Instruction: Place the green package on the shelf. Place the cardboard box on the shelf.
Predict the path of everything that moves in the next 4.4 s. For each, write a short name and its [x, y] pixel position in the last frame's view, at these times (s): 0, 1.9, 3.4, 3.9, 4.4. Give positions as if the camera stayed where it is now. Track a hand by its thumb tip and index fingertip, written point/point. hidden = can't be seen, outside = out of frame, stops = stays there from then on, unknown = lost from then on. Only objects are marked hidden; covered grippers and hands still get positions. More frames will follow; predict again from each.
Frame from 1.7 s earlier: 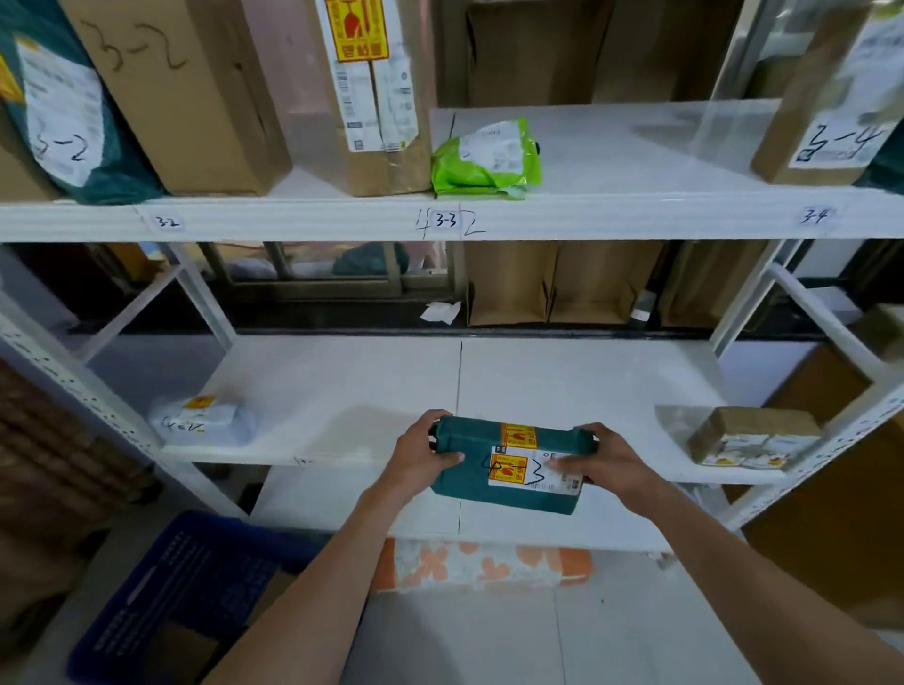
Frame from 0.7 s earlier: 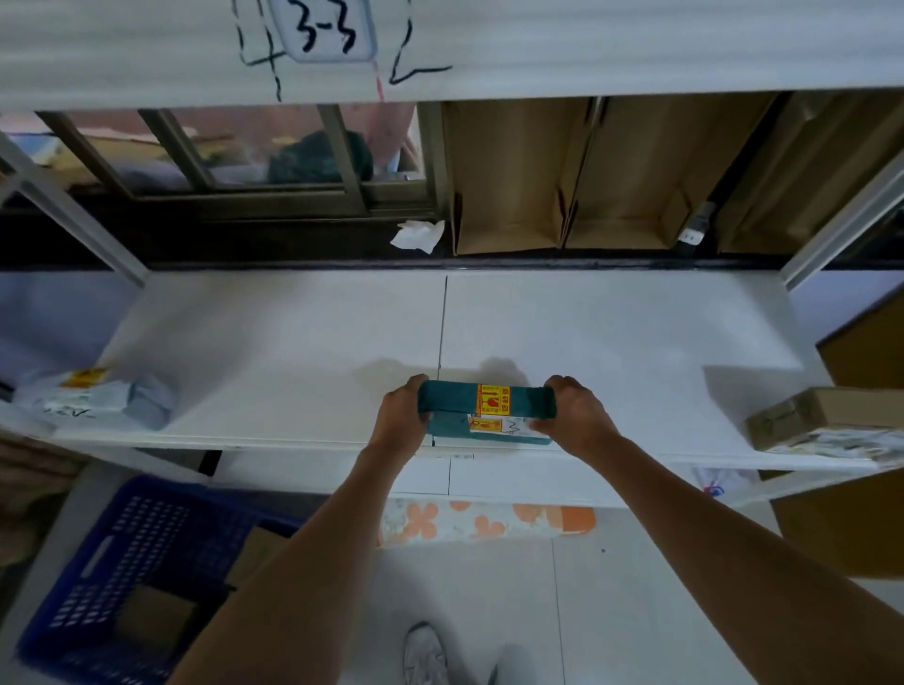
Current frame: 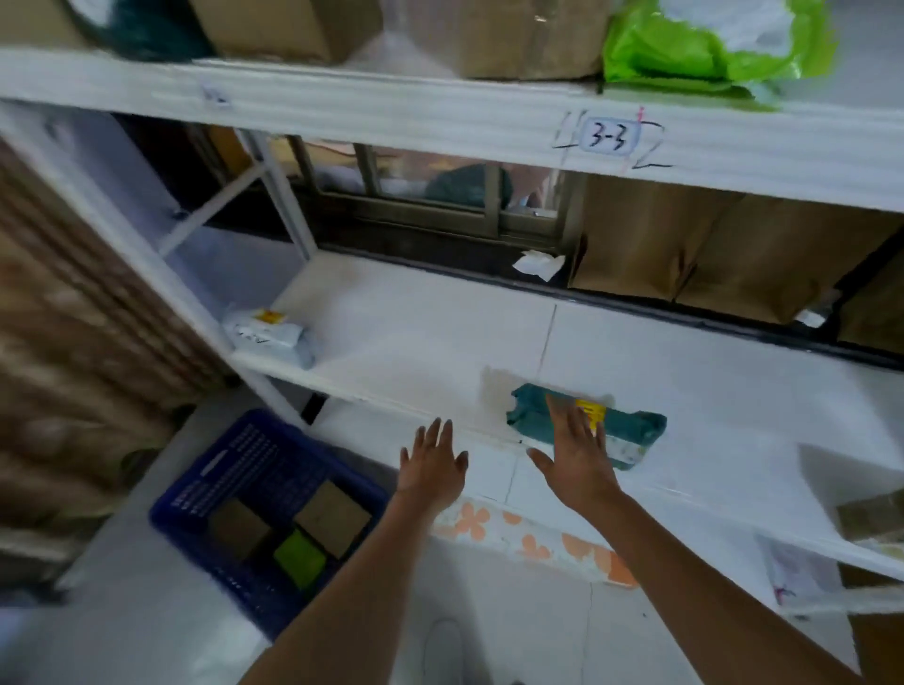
cardboard box marked 4-4: [333, 518] [331, 523] [241, 430] [393, 606] outside
left hand: [462, 448]/[444, 416] [321, 538]/[323, 543] [183, 379]/[214, 356] [322, 530]/[375, 477] [697, 610]/[713, 537]
right hand: [530, 443]/[556, 393] [337, 512]/[356, 502] [209, 453]/[263, 430] outside/[422, 665] outside

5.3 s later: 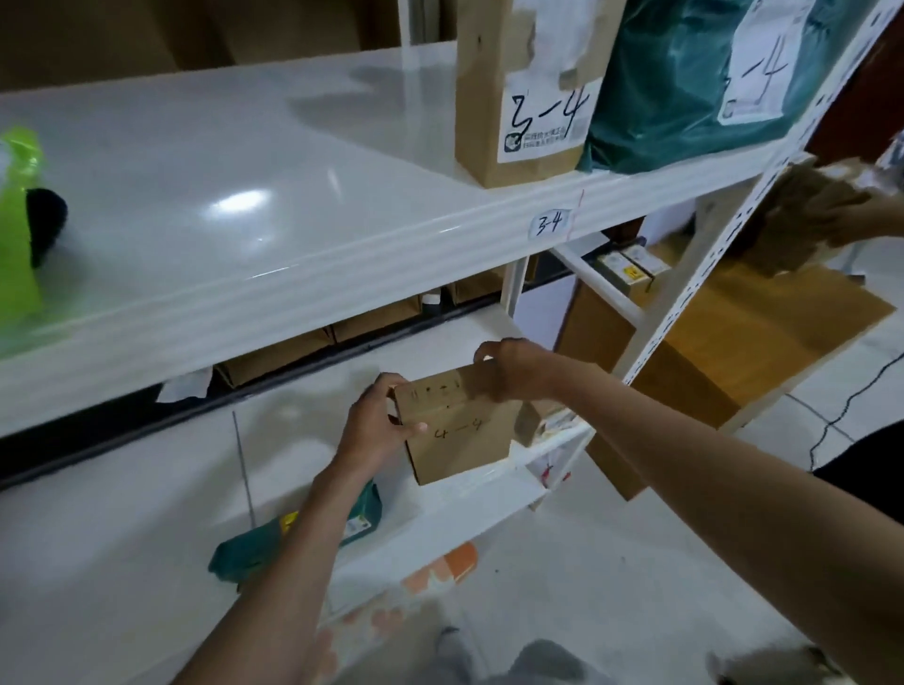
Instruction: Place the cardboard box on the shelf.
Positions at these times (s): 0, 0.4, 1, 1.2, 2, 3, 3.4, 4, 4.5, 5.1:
cardboard box marked 4-4: [459, 424] [470, 427] [481, 433] stops
left hand: [425, 430]/[409, 389] [448, 424]/[435, 400] [460, 439]/[453, 408] [466, 438]/[459, 407] [460, 421]/[432, 390] outside outside outside outside outside
right hand: [490, 397]/[475, 364] [505, 400]/[498, 386] [527, 402]/[508, 384] [528, 402]/[510, 382] [515, 397]/[492, 347] outside outside outside outside outside

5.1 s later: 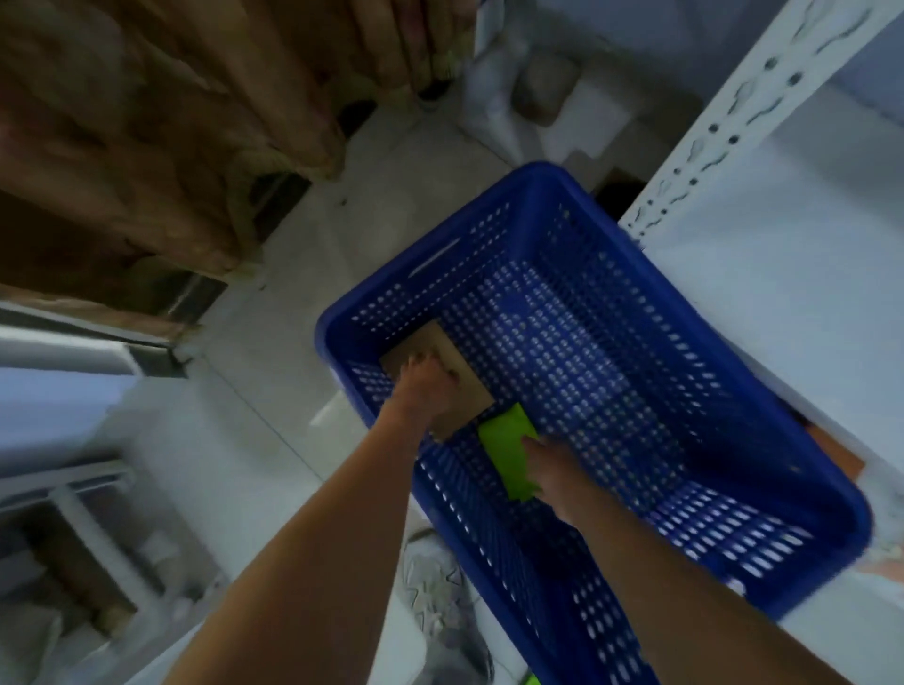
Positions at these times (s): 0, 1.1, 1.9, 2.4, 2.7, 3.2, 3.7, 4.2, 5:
cardboard box marked 4-3: [439, 380] [656, 332] hidden hidden hidden hidden hidden hidden hidden
left hand: [448, 374]/[431, 362] [572, 163]/[582, 167] unknown
right hand: [521, 433]/[542, 437] outside/[797, 357] unknown

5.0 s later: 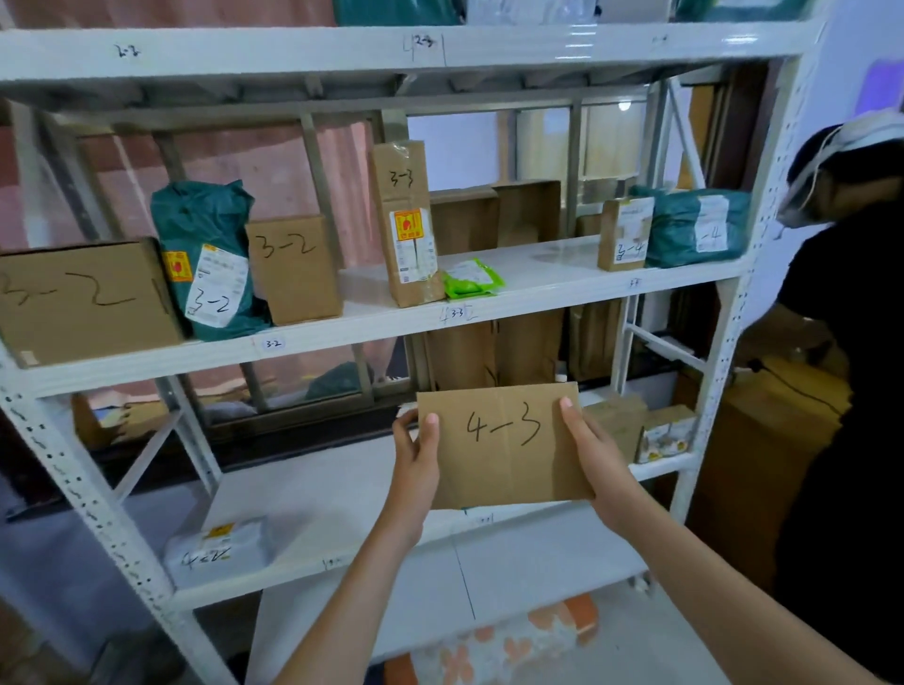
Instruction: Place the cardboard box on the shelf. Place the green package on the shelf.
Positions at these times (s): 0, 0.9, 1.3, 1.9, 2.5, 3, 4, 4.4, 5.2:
cardboard box marked 4-3: [503, 445] [573, 481] [557, 403] [455, 416] [394, 468] [404, 472] stops
left hand: [429, 411]/[427, 411] [523, 453]/[517, 460] [513, 387]/[517, 391] [419, 413]/[415, 417] [367, 471]/[359, 472] [381, 497]/[372, 484] [325, 607]/[305, 615] outside outside
right hand: [566, 398]/[558, 406] [619, 449]/[615, 455] [592, 382]/[589, 384] [478, 396]/[475, 404] [421, 457]/[427, 464] [435, 469]/[434, 470] [393, 549]/[389, 531] [324, 651]/[321, 633] outside

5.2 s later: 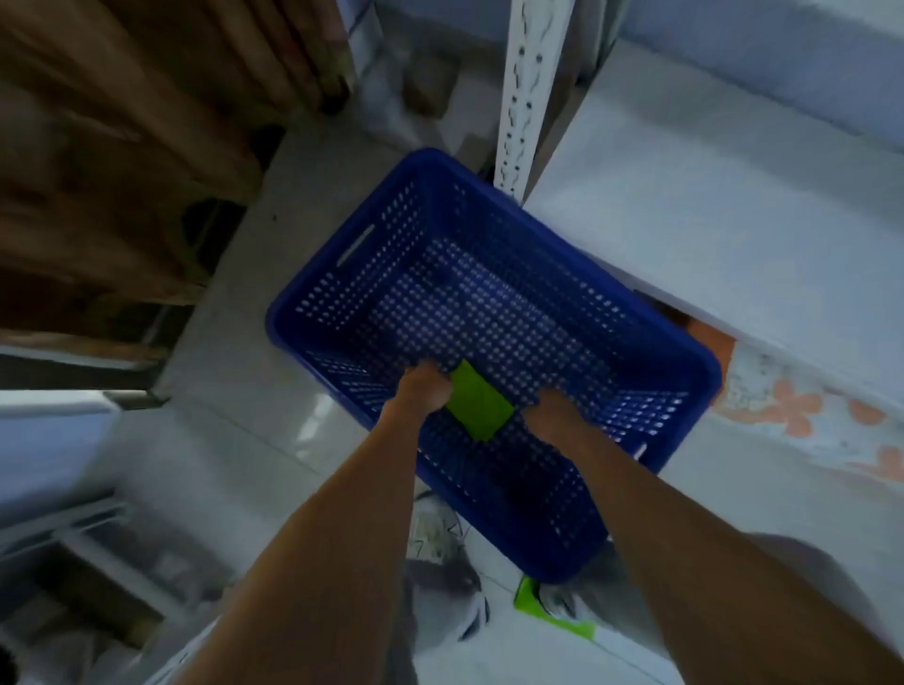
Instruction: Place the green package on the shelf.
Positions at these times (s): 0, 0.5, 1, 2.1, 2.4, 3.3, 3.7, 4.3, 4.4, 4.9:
lime green pouch marked 3-4: [477, 401] [480, 407] [486, 328] hidden hidden hidden hidden hidden hidden hidden
left hand: [443, 383]/[440, 389] [467, 387]/[452, 365] [451, 333]/[449, 318] unknown
right hand: [524, 408]/[525, 418] [488, 410]/[505, 413] [552, 358]/[541, 345] unknown

